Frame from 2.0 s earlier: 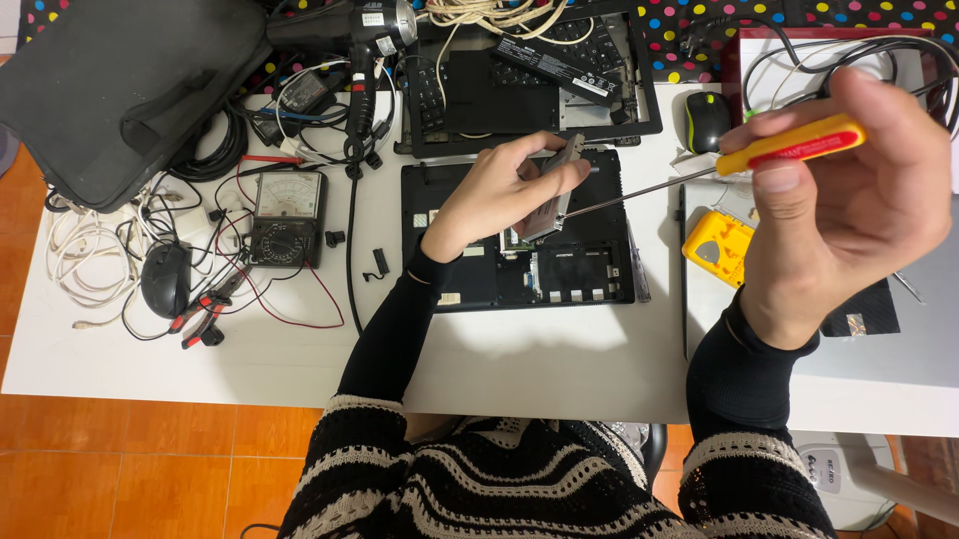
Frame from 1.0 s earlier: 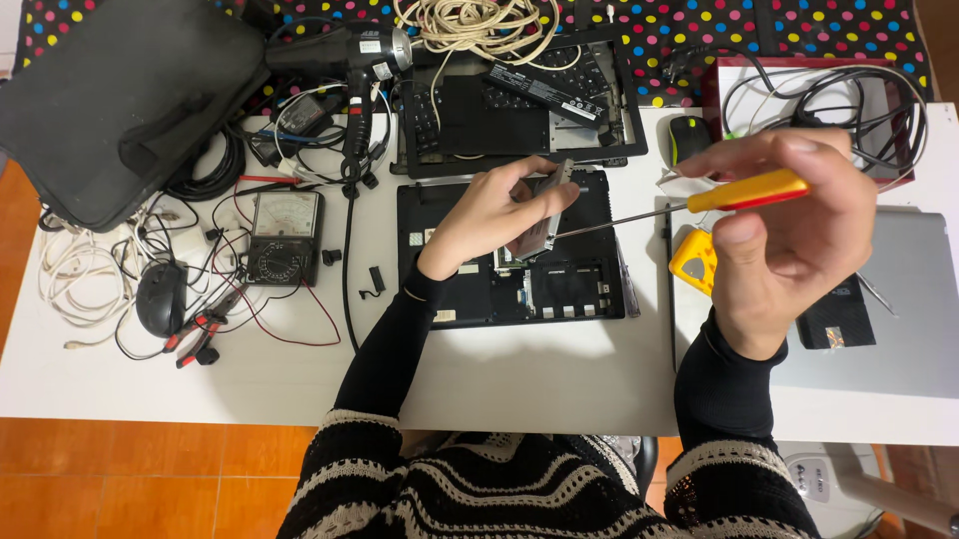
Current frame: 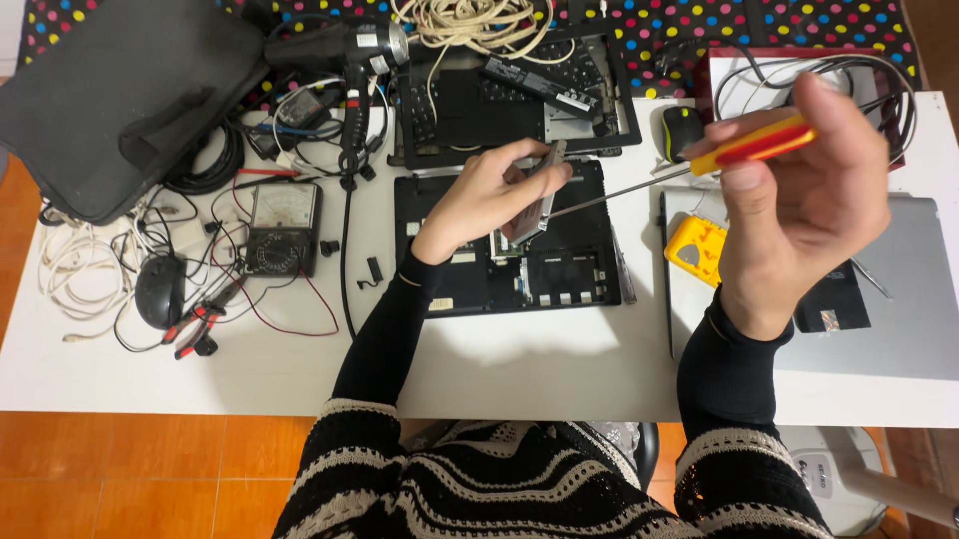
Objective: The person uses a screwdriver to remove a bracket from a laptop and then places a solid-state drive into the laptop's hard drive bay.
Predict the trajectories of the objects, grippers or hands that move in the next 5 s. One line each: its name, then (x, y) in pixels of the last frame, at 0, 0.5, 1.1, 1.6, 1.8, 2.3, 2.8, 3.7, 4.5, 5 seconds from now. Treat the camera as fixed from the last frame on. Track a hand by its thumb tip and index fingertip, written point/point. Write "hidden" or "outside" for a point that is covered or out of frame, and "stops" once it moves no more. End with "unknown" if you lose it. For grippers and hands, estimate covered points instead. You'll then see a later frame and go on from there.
yellow and red screwdriver: (707, 162) (709, 162) (693, 170) (700, 167) (701, 159) (698, 162) (702, 157) (715, 158) (687, 150) (683, 160)
right hand: (732, 160)/(800, 106) (718, 159)/(788, 110) (720, 178)/(785, 110) (713, 157)/(783, 107) (729, 165)/(791, 105) (731, 168)/(789, 104) (722, 171)/(772, 108) (743, 166)/(790, 114) (708, 155)/(748, 102) (708, 154)/(747, 110)

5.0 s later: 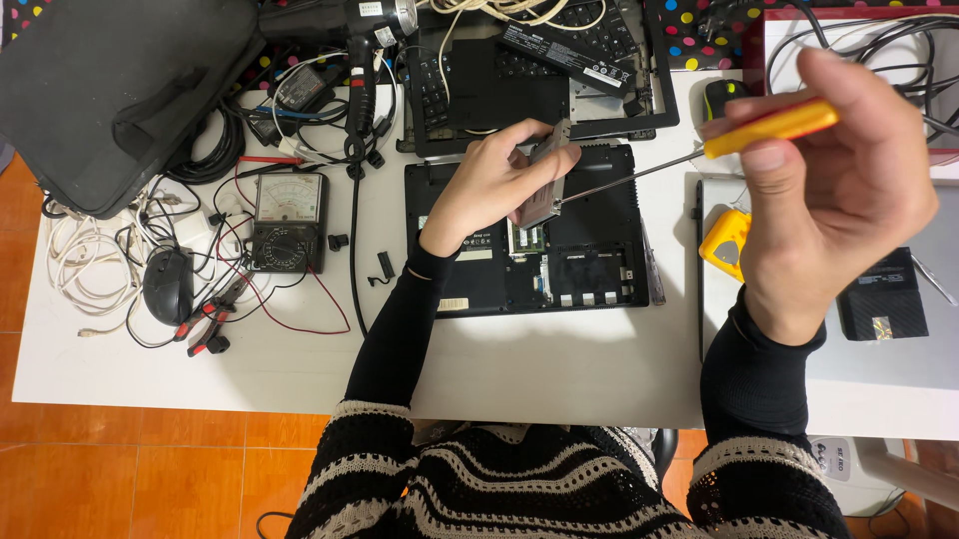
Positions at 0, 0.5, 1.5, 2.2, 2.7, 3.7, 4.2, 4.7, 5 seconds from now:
yellow and red screwdriver: (722, 145) (727, 141) (724, 151) (722, 146) (725, 139) (770, 129) (937, 195) outside outside
drive in metal bracket: (547, 177) (548, 177) (553, 189) (550, 191) (550, 190) (551, 189) (534, 182) (550, 184) (572, 173)
left hand: (573, 152)/(560, 144) (575, 153)/(559, 146) (580, 170)/(568, 154) (580, 169)/(560, 156) (581, 168)/(560, 158) (581, 167)/(562, 160) (559, 161)/(544, 144) (575, 157)/(561, 145) (600, 148)/(583, 139)
right hand: (753, 140)/(804, 86) (765, 138)/(823, 66) (757, 136)/(811, 78) (766, 127)/(823, 56) (756, 130)/(816, 66) (806, 145)/(849, 74) unknown

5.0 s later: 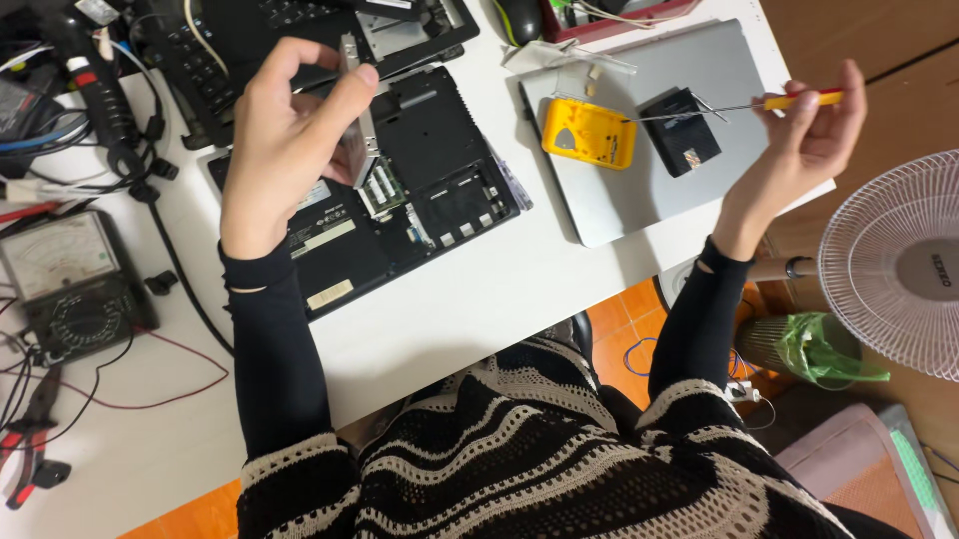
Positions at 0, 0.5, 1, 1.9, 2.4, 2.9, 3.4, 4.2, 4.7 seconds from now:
yellow and red screwdriver: (770, 103) (741, 122) (738, 129) outside outside outside outside outside outside
drive in metal bracket: (357, 114) (356, 112) (352, 114) (340, 75) (366, 87) (396, 130) stops
left hand: (370, 74)/(352, 71) (370, 74)/(349, 71) (366, 77)/(345, 74) (303, 48)/(336, 27) (373, 68)/(371, 92) (421, 115)/(404, 81) (433, 122)/(412, 61) (428, 117)/(404, 79) (426, 117)/(399, 80)
right hand: (809, 92)/(848, 65) (778, 115)/(806, 90) (775, 115)/(802, 93) outside outside outside outside outside outside

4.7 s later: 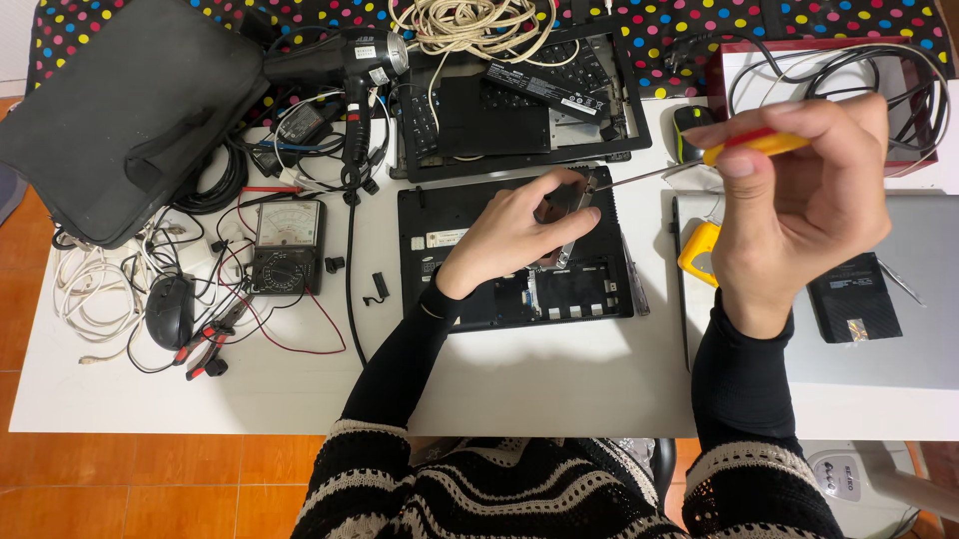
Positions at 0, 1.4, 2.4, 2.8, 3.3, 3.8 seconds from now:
yellow and red screwdriver: (718, 154) (736, 156) (731, 150) (728, 148) (736, 150) (737, 145)
right hand: (729, 142)/(769, 122) (772, 147)/(822, 96) (755, 136)/(806, 86) (748, 136)/(810, 86) (757, 134)/(820, 78) (766, 141)/(827, 79)

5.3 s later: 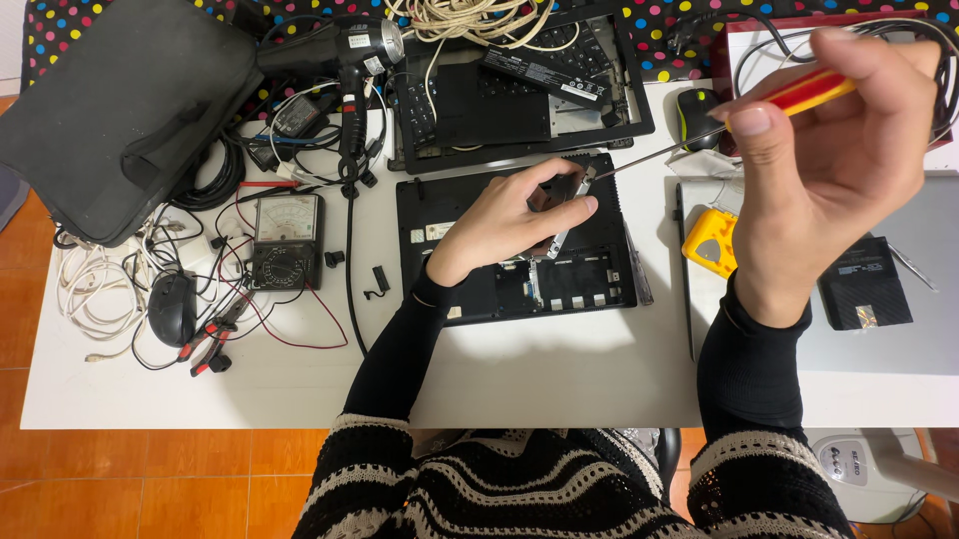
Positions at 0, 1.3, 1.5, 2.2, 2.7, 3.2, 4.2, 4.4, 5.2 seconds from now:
yellow and red screwdriver: (734, 121) (732, 119) (732, 119) (735, 110) (740, 102) (742, 102) (750, 98) (756, 95) (776, 98)
right hand: (746, 107)/(821, 52) (755, 100)/(821, 42) (756, 104)/(820, 44) (762, 90)/(825, 27) (762, 91)/(821, 37) (769, 93)/(822, 38) (779, 99)/(834, 32) (786, 110)/(839, 35) (813, 102)/(873, 33)

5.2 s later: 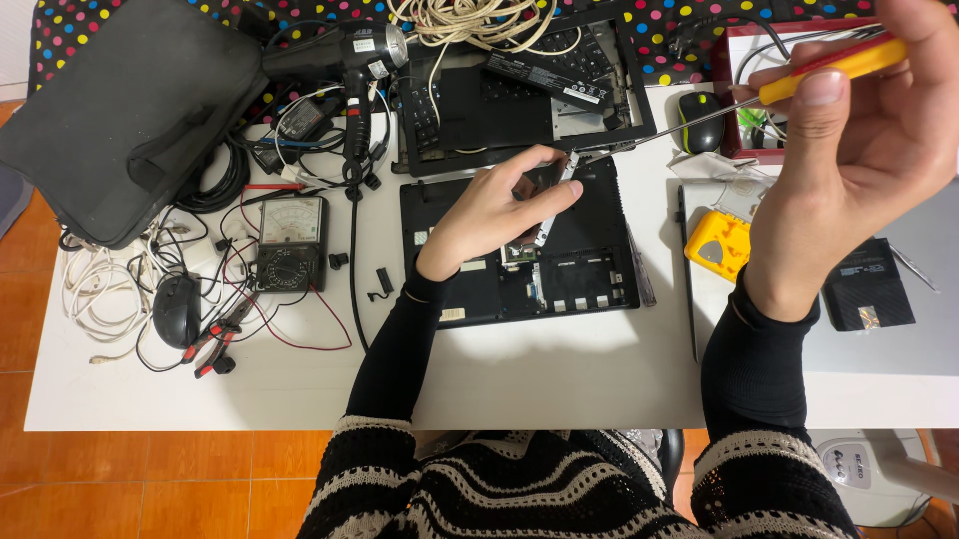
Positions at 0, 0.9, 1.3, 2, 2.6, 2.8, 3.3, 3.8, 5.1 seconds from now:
yellow and red screwdriver: (775, 91) (946, 225) outside outside outside outside (937, 206) (734, 116) (727, 111)
drive in metal bracket: (548, 198) (540, 195) (538, 187) (537, 188) (536, 186) (535, 187) (531, 154) (520, 143) (522, 152)
left hand: (577, 192)/(567, 169) (568, 182)/(567, 168) (562, 172)/(561, 156) (563, 170)/(562, 154) (563, 169)/(561, 154) (562, 169)/(560, 153) (547, 141)/(542, 121) (533, 128)/(522, 102) (543, 133)/(533, 120)
right hand: (812, 95)/(871, 27) outside outside outside outside outside outside (780, 109)/(860, 41) (768, 98)/(826, 47)

